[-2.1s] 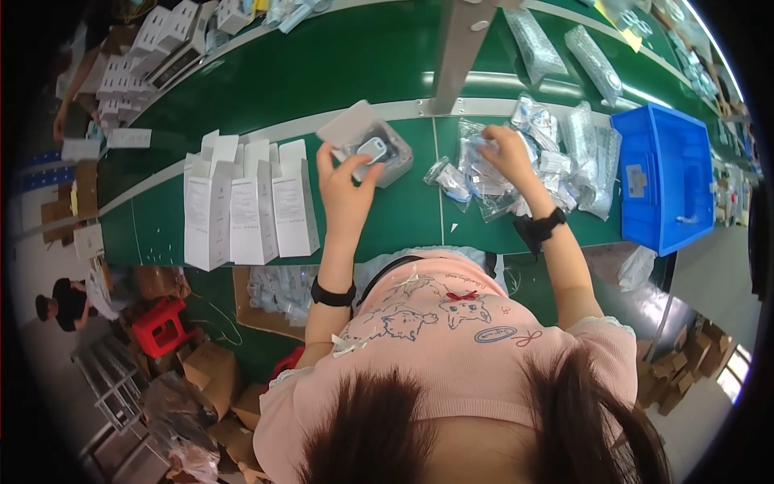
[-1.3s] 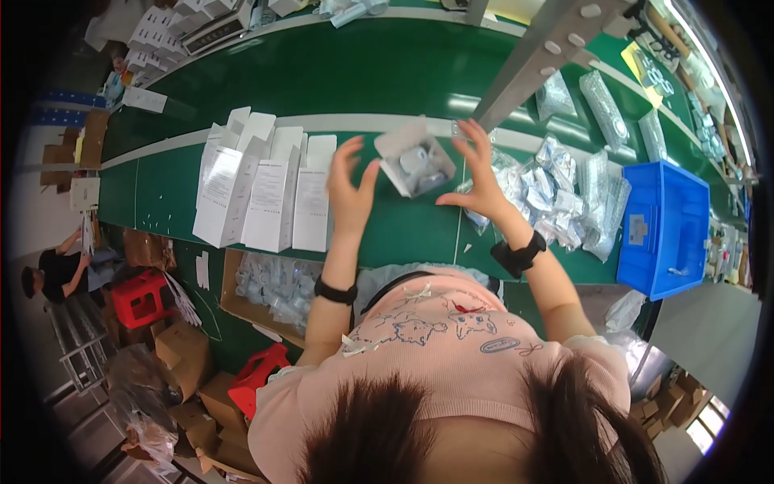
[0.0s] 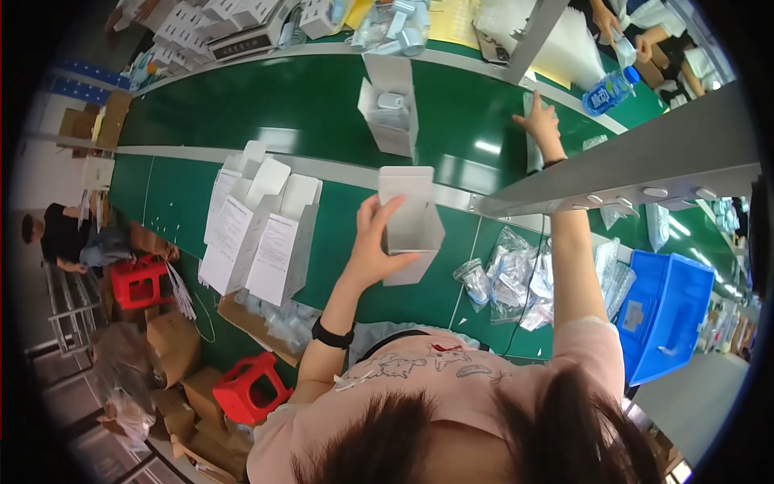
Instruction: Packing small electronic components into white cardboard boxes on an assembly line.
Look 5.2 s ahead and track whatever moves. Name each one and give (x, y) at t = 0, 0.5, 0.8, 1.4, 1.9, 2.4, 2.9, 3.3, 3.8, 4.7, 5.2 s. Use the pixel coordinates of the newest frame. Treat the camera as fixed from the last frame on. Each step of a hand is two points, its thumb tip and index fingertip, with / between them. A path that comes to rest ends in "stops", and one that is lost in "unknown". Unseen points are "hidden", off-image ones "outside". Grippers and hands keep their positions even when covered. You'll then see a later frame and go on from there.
white cardboard box: (410, 232) (450, 225) (431, 219) (447, 258) (433, 266) (428, 232) (423, 93) stops
white cardboard box: (282, 248) (282, 248) (282, 248) (282, 248) (282, 248) (280, 244) (380, 246) (398, 245) (445, 226) (413, 276) (411, 266)
bubble-wrapped device: (536, 136) (570, 238) (448, 227) (444, 256) hidden hidden hidden hidden hidden hidden hidden
bubble-wrapped device: hidden hidden (599, 240) (599, 240) (599, 240) (599, 240) (599, 240) (524, 126) (561, 282) (425, 440) (396, 426)
small clear accessory bag: hidden hidden hidden (565, 234) (436, 254) (432, 226) hidden hidden hidden hidden hidden
small clear accessory bag: hidden hidden hidden hidden hidden hidden hidden hidden hidden (574, 255) (452, 300)
left hand: (418, 255)/(400, 199) (457, 259)/(431, 229) (448, 258)/(415, 239) (444, 274)/(431, 248) (423, 256)/(413, 250) (294, 259)/(289, 225) (393, 255)/(376, 211) (408, 250)/(388, 197) (445, 262)/(427, 232) (402, 309)/(374, 263) (406, 280)/(396, 272)
right hand: (523, 120)/(550, 102) (599, 234)/(607, 212) (439, 246)/(457, 229) (562, 231)/(574, 221) (452, 284)/(452, 274) (425, 254)/(450, 200) (459, 220)/(462, 193) (520, 136)/(532, 110) (593, 255)/(608, 237) (566, 248)/(575, 242) (472, 303)/(480, 296)

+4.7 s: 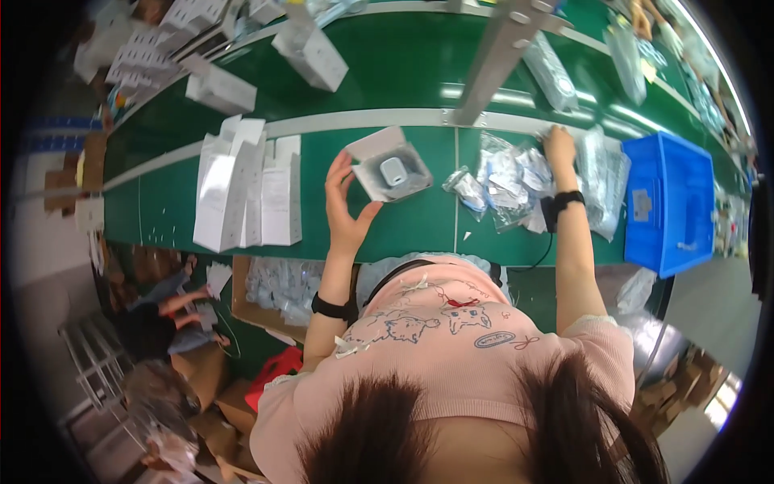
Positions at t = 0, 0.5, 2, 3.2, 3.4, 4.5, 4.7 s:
white cardboard box: (389, 167) (388, 164) (245, 65) stops
white cardboard box: (281, 196) (281, 196) (371, 202) (396, 149) (389, 161) (394, 180) (394, 184)
bubble-wrapped device: (392, 172) (357, 190) hidden hidden hidden hidden hidden
bubble-wrapped device: (549, 71) (549, 71) (549, 71) (423, 100) (397, 161) hidden hidden
small clear accessory bag: (556, 142) (429, 165) (364, 31) hidden hidden hidden hidden
left hand: (388, 204)/(348, 167) (385, 179)/(373, 173) (375, 177)/(344, 138) (428, 165)/(387, 147) (415, 181)/(369, 164) (385, 182)/(375, 183) (386, 183)/(376, 183)
right hand: (546, 138)/(553, 131) (452, 165)/(455, 149) (391, 92)/(395, 50) (431, 119)/(482, 97) (439, 182)/(440, 154) (419, 199)/(417, 186) (413, 199)/(414, 186)

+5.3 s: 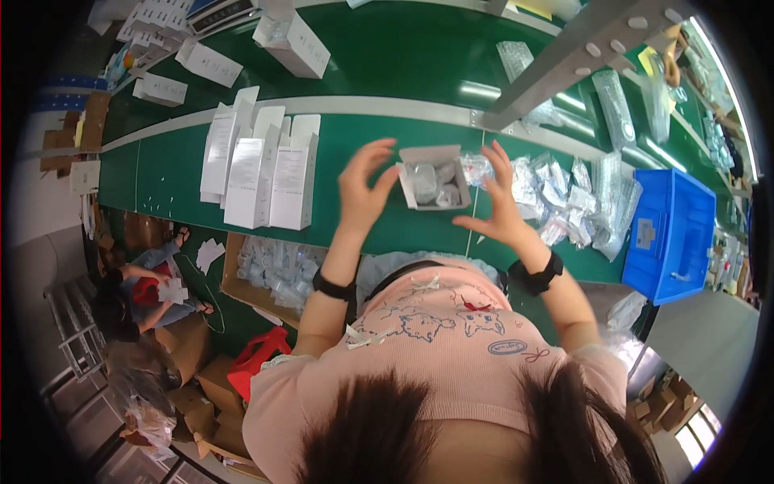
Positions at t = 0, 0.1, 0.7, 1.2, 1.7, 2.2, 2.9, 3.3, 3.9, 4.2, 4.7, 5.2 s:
white cardboard box: (433, 179) (430, 178) (193, 75) stops
white cardboard box: (293, 178) (293, 178) (362, 185) (395, 137) (440, 130) (408, 170) (399, 175) (402, 175) (399, 170) (430, 74) (282, 49) (282, 49)
white cardboard box: (250, 177) (250, 177) (250, 177) (250, 177) (250, 177) (250, 177) (250, 177) (250, 177) (304, 155) (356, 183) (370, 162) (460, 140)
bubble-wrapped device: (422, 181) (423, 179) (389, 29) hidden hidden hidden hidden hidden hidden hidden hidden hidden
bubble-wrapped device: (525, 80) (525, 80) (525, 80) (482, 62) (544, 139) (424, 185) hidden hidden hidden hidden hidden hidden
bubble-wrapped device: (613, 109) (613, 109) (613, 109) (613, 109) (613, 109) (613, 109) (613, 109) (613, 109) (613, 109) (613, 109) (613, 109) (503, 33)
small clear accessory bag: (446, 188) (447, 188) (405, 39) hidden hidden hidden hidden hidden hidden hidden hidden hidden
small clear accessory bag: (476, 169) (476, 169) (476, 169) (476, 169) (476, 169) (476, 169) (417, 197) (403, 189) (412, 183) (430, 74) (404, 20) hidden
left hand: (397, 167)/(379, 146) (338, 167)/(304, 135) (374, 165)/(346, 129) (410, 142)/(375, 93) (458, 167)/(420, 135) (427, 205)/(384, 177) (390, 187)/(380, 185) (384, 186)/(373, 175) (312, 185)/(289, 146) (360, 182)/(331, 142) (383, 144)/(354, 105) (466, 166)/(451, 118)
right hand: (457, 217)/(479, 165) (439, 208)/(449, 148) (415, 92)/(425, 44) (483, 62)/(498, 41) (548, 135)/(600, 123) (465, 175)/(467, 148) (419, 215)/(415, 191) (425, 212)/(410, 190) (420, 189)/(440, 125) (413, 108)/(433, 65) (493, 148)/(484, 137) (499, 59)/(512, 32)

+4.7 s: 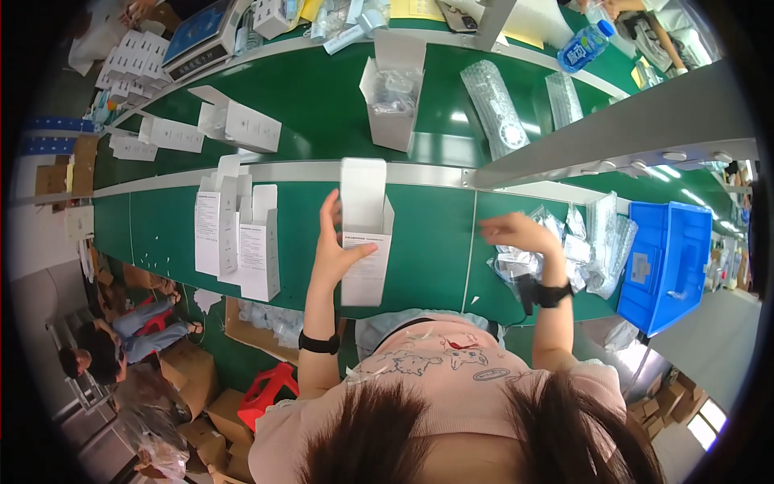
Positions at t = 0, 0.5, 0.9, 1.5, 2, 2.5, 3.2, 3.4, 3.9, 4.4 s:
white cardboard box: (365, 242) (457, 223) (459, 226) (429, 229) (403, 236) (396, 246) (399, 210) (371, 110) (348, 100) (324, 96)
white cardboard box: (258, 250) (258, 250) (258, 250) (258, 250) (258, 250) (258, 250) (259, 250) (309, 257) (346, 264) (347, 264)
bubble-wrapped device: (495, 109) (496, 118) (574, 255) (522, 283) (426, 269) (408, 279) hidden hidden hidden hidden
small clear accessory bag: hidden hidden hidden hidden hidden (469, 269) (407, 220) (376, 116) (357, 109) (336, 105)
left hand: (378, 245)/(345, 197) (462, 265)/(447, 225) (472, 273)/(441, 253) (468, 278)/(428, 263) (433, 282)/(388, 271) (396, 282)/(385, 281) (271, 259)/(265, 228) (311, 272)/(308, 235) (350, 260)/(327, 218) (349, 257)/(323, 215)
right hand: (490, 228)/(482, 213) (498, 119)/(513, 85) (584, 243)/(620, 230) (481, 275)/(545, 272) (575, 231)/(578, 207) (472, 297)/(497, 283) (397, 258)/(404, 196) (362, 158)/(380, 99) (445, 85)/(463, 53) (320, 135)/(316, 122)

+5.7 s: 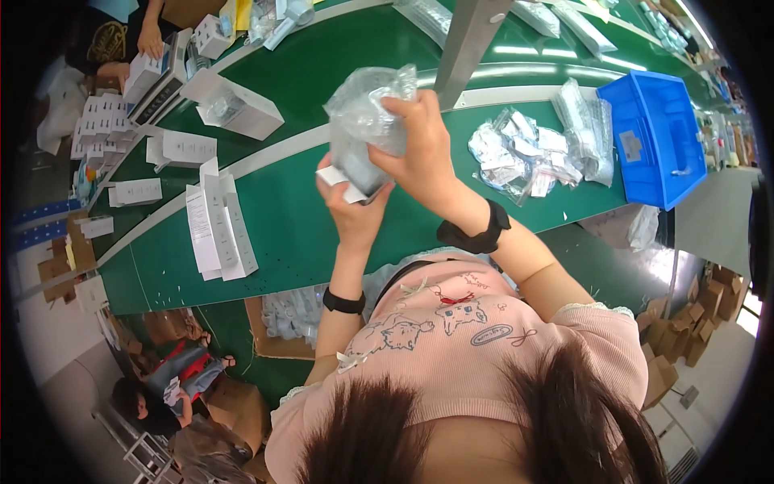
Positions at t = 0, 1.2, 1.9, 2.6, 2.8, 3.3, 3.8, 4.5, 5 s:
white cardboard box: (357, 175) (353, 187) (294, 102) (248, 76) stops
white cardboard box: (215, 224) (215, 224) (226, 214) (318, 211) (313, 190) (348, 172) (361, 161) (364, 182) (359, 190)
bubble-wrapped device: (426, 19) (426, 19) (426, 19) (340, 36) (339, 40) (353, 100) (381, 164) hidden hidden
small clear accessory bag: hidden (364, 184) (326, 102) (272, 70) (272, 70) hidden hidden hidden hidden
small clear accessory bag: hidden hidden hidden hidden hidden hidden hidden (394, 187) (377, 186)
left hand: (387, 179)/(339, 176) (352, 195)/(342, 194) (247, 232)/(205, 210) (318, 193)/(293, 170) (316, 187)/(280, 161) (386, 178)/(325, 161) (397, 180)/(343, 176) (358, 192)/(346, 194) (334, 198)/(313, 191)
right hand: (370, 153)/(379, 104) (390, 207)/(375, 202) (319, 131)/(317, 75) (341, 27)/outside (331, 29)/outside (364, 108)/(403, 64) (497, 140)/(494, 115) (421, 180)/(435, 179) (396, 211)/(372, 186)

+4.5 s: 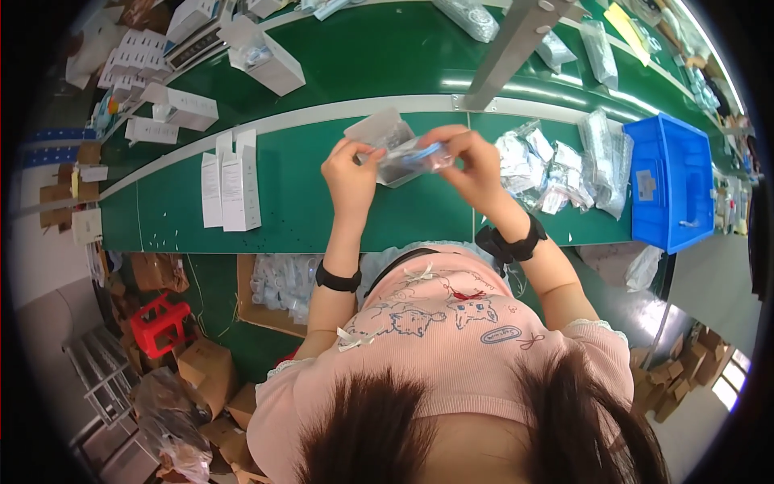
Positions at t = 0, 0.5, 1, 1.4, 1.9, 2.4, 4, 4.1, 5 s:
white cardboard box: (387, 148) (378, 151) (329, 43) (303, 31) stops
white cardboard box: (241, 186) (241, 186) (268, 182) (318, 184) (335, 149) (381, 156) (409, 146) (410, 144) (322, 37)
white cardboard box: (214, 185) (214, 185) (214, 185) (214, 185) (214, 185) (214, 185) (214, 185) (214, 185) (316, 169)
bubble-wrapped device: (467, 17) (467, 17) (467, 17) (467, 17) (385, 33) (417, 68) (401, 149) (403, 146) (320, 37)
bubble-wrapped device: (471, 8) (471, 8) (471, 8) (471, 8) (471, 8) (471, 8) (471, 8) (471, 8) (379, 13)
small clear accessory bag: (415, 157) (398, 155) (352, 56) (341, 41) hidden hidden hidden hidden hidden
left hand: (379, 155)/(368, 154) (355, 156)/(337, 145) (274, 185)/(261, 153) (311, 160)/(285, 134) (327, 144)/(296, 108) (405, 153)/(359, 128) (262, 156)/(228, 149) (245, 163)/(209, 159) (315, 139)/(291, 126)
right hand: (445, 147)/(459, 148) (412, 180)/(396, 149) (337, 81)/(348, 33) (377, 37)/(368, 0) (385, 24)/outside (422, 61)/(467, 34) (411, 168)/(414, 112) (405, 172)/(406, 114) (381, 18)/outside

